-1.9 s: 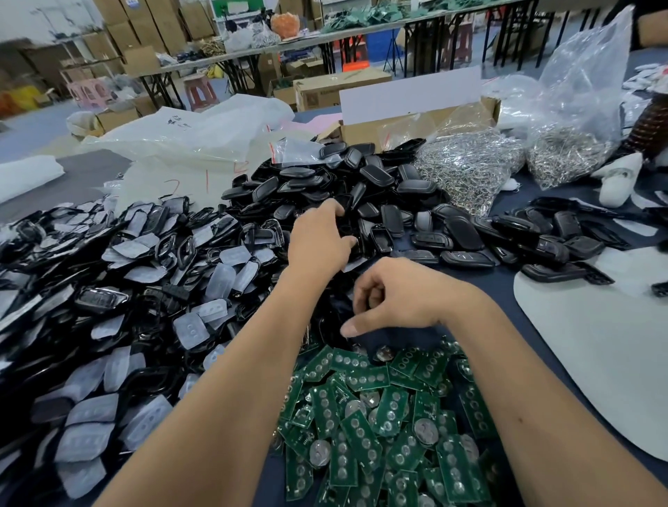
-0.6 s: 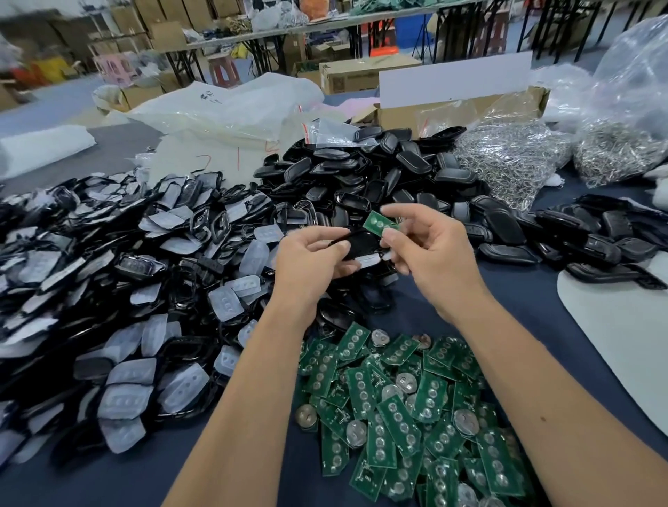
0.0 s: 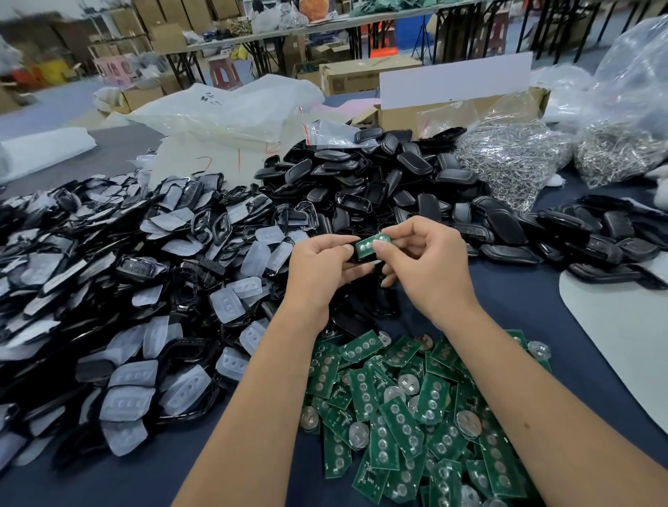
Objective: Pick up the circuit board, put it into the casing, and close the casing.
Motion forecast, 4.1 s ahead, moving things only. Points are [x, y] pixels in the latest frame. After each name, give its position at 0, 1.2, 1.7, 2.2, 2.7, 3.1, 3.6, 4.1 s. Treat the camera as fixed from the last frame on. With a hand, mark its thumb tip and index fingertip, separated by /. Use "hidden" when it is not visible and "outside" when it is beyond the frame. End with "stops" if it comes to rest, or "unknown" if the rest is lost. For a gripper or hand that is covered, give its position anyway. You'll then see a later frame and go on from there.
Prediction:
green circuit board: [372, 246] [365, 240] [217, 220] [110, 244] [262, 255] [364, 263] [364, 263] hidden
black casing base: [365, 251] [361, 238] [210, 219] [102, 247] [317, 226] [364, 266] [364, 266] hidden
translucent rubber button pad: hidden hidden hidden hidden [349, 166] [370, 232] [319, 224] hidden
left hand: [345, 252]/[361, 245] [355, 242]/[358, 233] [202, 218]/[211, 220] [89, 251]/[93, 252] [325, 227]/[325, 211] [346, 220]/[354, 212] [306, 220]/[304, 212] [370, 242]/[375, 245]
right hand: [379, 244]/[384, 242] [375, 240]/[383, 235] [249, 207]/[255, 212] [173, 211]/[171, 212] [365, 174]/[369, 208] [391, 227]/[398, 254] [393, 231]/[401, 261] [385, 228]/[387, 258]

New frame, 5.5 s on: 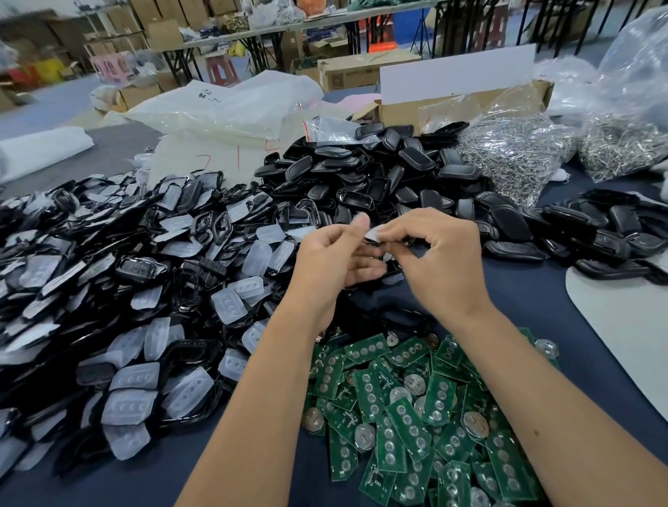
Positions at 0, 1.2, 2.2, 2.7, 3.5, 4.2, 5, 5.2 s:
black casing base: [369, 266] [369, 266] [369, 266] [369, 266] [369, 266] [369, 266] [365, 254] [364, 251]
black casing cover: [384, 241] [391, 244] [388, 245] [386, 235] [384, 219] [384, 218] [393, 232] [411, 224]
left hand: [361, 219]/[372, 237] [382, 248]/[384, 240] [375, 247]/[379, 237] [355, 246]/[361, 238] [372, 241]/[377, 232] [370, 236]/[373, 235] [386, 242]/[389, 241] [379, 246]/[361, 232]
right hand: [389, 243]/[381, 235] [398, 229]/[395, 234] [397, 229]/[385, 234] [381, 246]/[370, 232] [388, 234]/[390, 218] [390, 230]/[391, 220] [395, 215]/[397, 219] [421, 206]/[419, 206]

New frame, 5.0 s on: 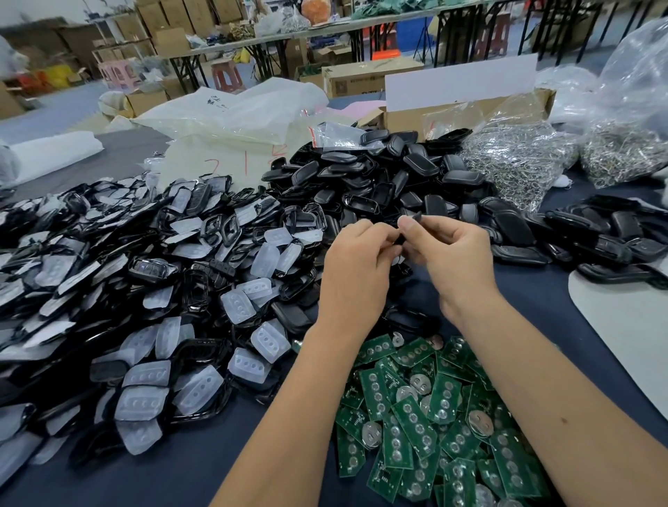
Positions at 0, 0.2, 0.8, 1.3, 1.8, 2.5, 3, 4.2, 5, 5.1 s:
green circuit board: hidden hidden hidden [362, 242] [367, 240] [390, 239] hidden hidden hidden hidden
black casing base: [371, 257] [370, 254] [355, 246] [361, 240] [367, 239] [389, 242] [395, 253] stops
black casing cover: [399, 235] [416, 228] [400, 241] [392, 247] [395, 250] [395, 257] [398, 252] [392, 247] stops
left hand: [391, 245]/[394, 244] [385, 249]/[366, 235] [360, 247]/[357, 241] [360, 237]/[352, 231] [362, 244]/[356, 240] [388, 251]/[382, 247] [405, 264]/[404, 245] [388, 261]/[385, 252] [383, 266]/[375, 239] [384, 265]/[376, 241]
right hand: [400, 219]/[402, 222] [426, 210]/[423, 210] [414, 227]/[399, 222] [404, 233]/[388, 229] [409, 230]/[395, 232] [402, 232]/[397, 235] [399, 228]/[401, 244] [401, 243]/[393, 235] [382, 266]/[385, 249] [382, 264]/[386, 247]

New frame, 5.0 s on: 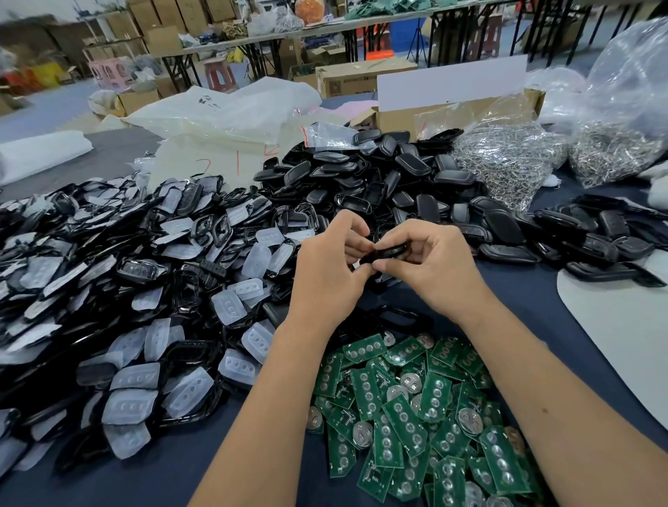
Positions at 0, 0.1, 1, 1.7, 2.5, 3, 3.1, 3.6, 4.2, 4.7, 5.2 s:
black casing base: [384, 254] [385, 252] [376, 252] [376, 250] [382, 244] [383, 250] [380, 251] [381, 250] [372, 232] stops
black casing cover: [384, 251] [385, 249] [376, 249] [376, 247] [382, 242] [383, 247] [380, 248] [382, 246] [371, 230] stops
left hand: [375, 266]/[367, 239] [376, 265]/[368, 240] [359, 239]/[364, 242] [381, 268]/[369, 241] [375, 251]/[374, 239] [370, 262]/[366, 248] [372, 264]/[367, 248] [377, 266]/[359, 249] [380, 252]/[362, 232] stops
right hand: [374, 266]/[377, 249] [374, 264]/[378, 246] [379, 262]/[376, 234] [383, 263]/[380, 237] [386, 248]/[383, 236] [382, 254]/[377, 244] [378, 258]/[373, 247] [376, 262]/[373, 231] [387, 230]/[392, 207] [383, 225]/[387, 249] [389, 223]/[402, 253]

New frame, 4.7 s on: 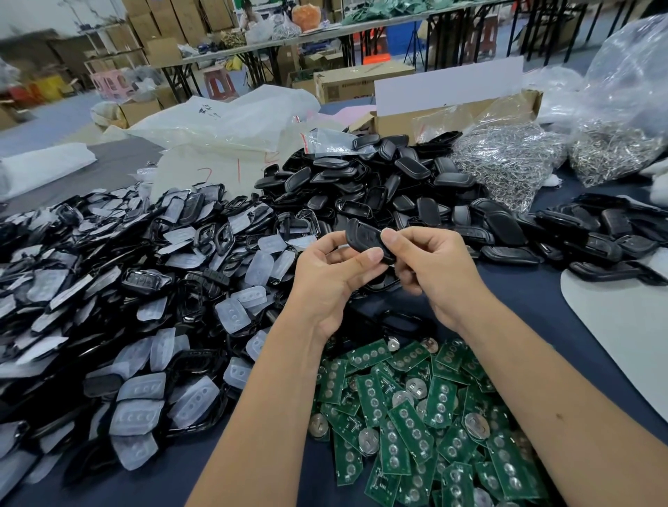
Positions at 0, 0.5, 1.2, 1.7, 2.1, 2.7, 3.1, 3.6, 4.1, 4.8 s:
black casing base: [368, 241] [374, 241] [372, 237] [452, 201] hidden hidden hidden hidden hidden hidden
black casing cover: [368, 239] [374, 239] [372, 235] [452, 199] hidden hidden hidden hidden hidden hidden
green circuit board: hidden hidden hidden hidden hidden hidden hidden hidden [389, 270] [420, 236]
black plastic casing shell: hidden hidden hidden hidden hidden [398, 235] [397, 239] [383, 239] [364, 199] hidden
left hand: [381, 256]/[369, 239] [381, 254]/[375, 243] [367, 247]/[374, 247] [432, 210]/[439, 209] [439, 214]/[454, 212] [399, 230]/[395, 218] [385, 251]/[380, 239] [358, 240]/[376, 234] [352, 218]/[348, 217] [354, 239]/[347, 217]
right hand: [383, 230]/[388, 254] [389, 228]/[403, 258] [376, 246]/[385, 263] [445, 213]/[441, 225] [500, 228]/[497, 218] [392, 315]/[415, 309] [380, 321]/[406, 310] [387, 304]/[400, 291] [389, 274]/[399, 272] [416, 232]/[422, 226]

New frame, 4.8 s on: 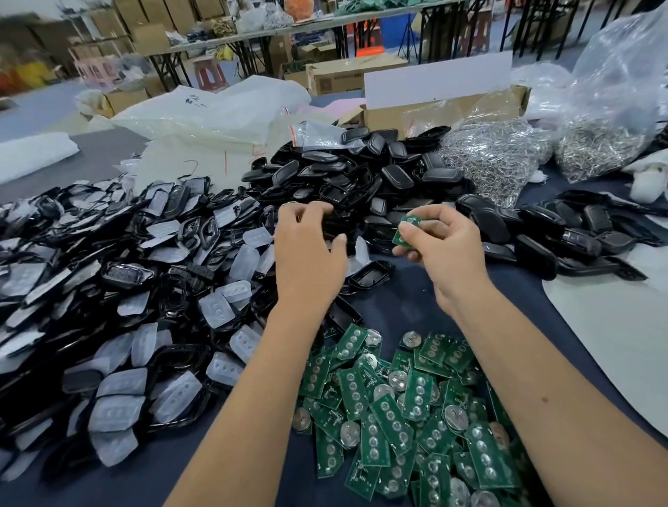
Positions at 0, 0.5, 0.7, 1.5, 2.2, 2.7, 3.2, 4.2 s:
green circuit board: [406, 231] [405, 237] [390, 242] [350, 255] [353, 264] [344, 240] [179, 230] [251, 227]
black casing base: [369, 276] [371, 272] [332, 250] [341, 260] [356, 259] [341, 236] [168, 228] [244, 224]
left hand: [341, 234]/[334, 211] [374, 244]/[366, 239] [336, 239]/[346, 247] [328, 255]/[340, 255] [346, 264]/[342, 255] [338, 240]/[330, 237] [154, 220]/[150, 225] [234, 213]/[238, 213]
right hand: [403, 227]/[408, 221] [403, 225]/[413, 228] [389, 231]/[400, 233] [353, 249]/[364, 247] [355, 257]/[379, 255] [350, 241]/[353, 240] [225, 234]/[239, 249] [299, 186]/[293, 202]

